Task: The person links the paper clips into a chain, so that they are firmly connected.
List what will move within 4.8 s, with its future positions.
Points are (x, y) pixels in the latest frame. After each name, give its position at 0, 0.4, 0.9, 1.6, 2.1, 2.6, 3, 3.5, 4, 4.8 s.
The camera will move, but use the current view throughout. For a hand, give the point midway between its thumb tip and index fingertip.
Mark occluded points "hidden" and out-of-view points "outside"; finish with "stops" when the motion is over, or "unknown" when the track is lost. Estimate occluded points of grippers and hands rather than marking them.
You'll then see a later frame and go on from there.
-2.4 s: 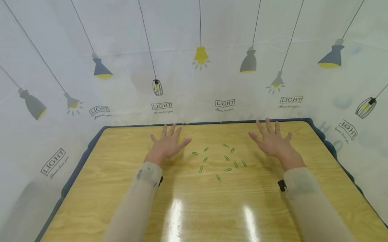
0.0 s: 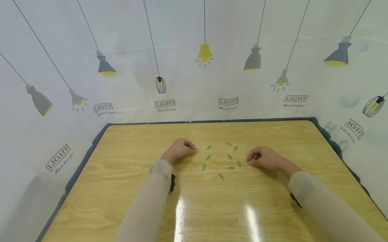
green paper clip: (198, 151) (199, 146) (209, 144) (213, 156) (216, 159) (216, 156) (214, 156) (213, 154) hidden hidden
green paper clip: (247, 161) (246, 161) (241, 139) (221, 156) (219, 158) (219, 155) (219, 154) (217, 154) (218, 154) (212, 154)
left hand: (196, 150) (198, 146) (207, 143) (211, 155) (214, 155) (215, 155) (212, 154) (218, 152) (215, 153) (209, 155)
right hand: (245, 160) (246, 161) (241, 138) (221, 153) (219, 155) (219, 152) (220, 151) (218, 152) (220, 151) (237, 164)

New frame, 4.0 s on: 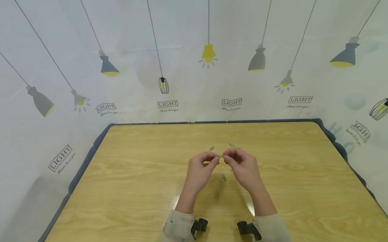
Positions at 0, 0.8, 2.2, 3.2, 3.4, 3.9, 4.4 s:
green paper clip: hidden (241, 165) (223, 154) (227, 154) (226, 154) stops
right hand: (224, 153) (241, 166) (225, 151) (230, 151) (229, 151) stops

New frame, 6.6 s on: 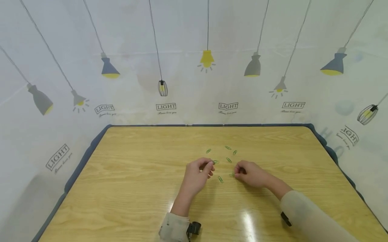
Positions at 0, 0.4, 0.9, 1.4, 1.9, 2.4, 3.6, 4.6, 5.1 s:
green paper clip: (216, 162) (213, 162) (221, 165) (226, 166) (227, 162) (228, 161) (229, 160) hidden hidden
green paper clip: (232, 175) (232, 175) (238, 175) (240, 170) (233, 159) (235, 160) (234, 160) (228, 159) (225, 158)
left hand: (214, 161) (212, 161) (219, 164) (223, 164) (225, 160) (225, 158) (228, 160) (222, 159) (219, 158)
right hand: (234, 172) (234, 172) (238, 172) (239, 167) (232, 156) (233, 157) (233, 159) (231, 161) (232, 162)

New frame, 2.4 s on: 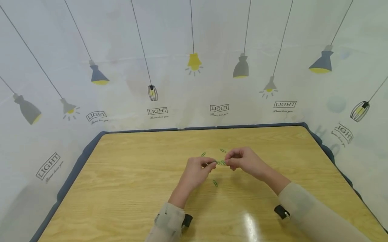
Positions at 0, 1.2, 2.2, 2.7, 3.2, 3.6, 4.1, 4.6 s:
green paper clip: (223, 162) (222, 162) (216, 160) (214, 160) (213, 161) (213, 161) (212, 159) (210, 158)
green paper clip: hidden hidden (222, 163) (222, 165) (220, 154) (216, 150) (213, 156) (213, 157)
left hand: (216, 160) (219, 162) (213, 161) (210, 160) (210, 161) (210, 160) (208, 158) (208, 158)
right hand: (224, 159) (224, 161) (223, 163) (224, 164) (222, 153) (218, 149) (215, 153) (215, 155)

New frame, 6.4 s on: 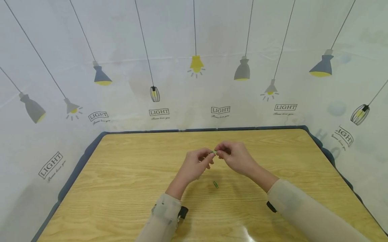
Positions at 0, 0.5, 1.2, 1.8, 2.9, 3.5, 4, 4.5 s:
green paper clip: (216, 184) (216, 184) (215, 183) (215, 184) (211, 154) stops
right hand: (216, 151) (217, 155) (214, 179) (215, 182) (214, 151) stops

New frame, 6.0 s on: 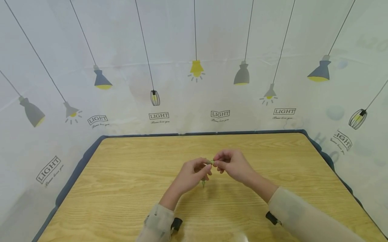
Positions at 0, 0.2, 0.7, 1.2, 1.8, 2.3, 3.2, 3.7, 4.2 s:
green paper clip: (212, 163) (211, 167) (206, 171) (202, 170) (196, 174) (195, 174) (205, 169) (208, 168) (207, 167)
green paper clip: (198, 181) (198, 181) (198, 181) (198, 181) (198, 181) (199, 183) (214, 157) (213, 165) (212, 167)
left hand: (212, 163) (211, 166) (206, 170) (198, 170) (195, 171) (195, 172) (205, 166) (208, 166) (208, 166)
right hand: (214, 160) (213, 164) (219, 160) (209, 171) (201, 175) (202, 179) (215, 154) (216, 162) (213, 164)

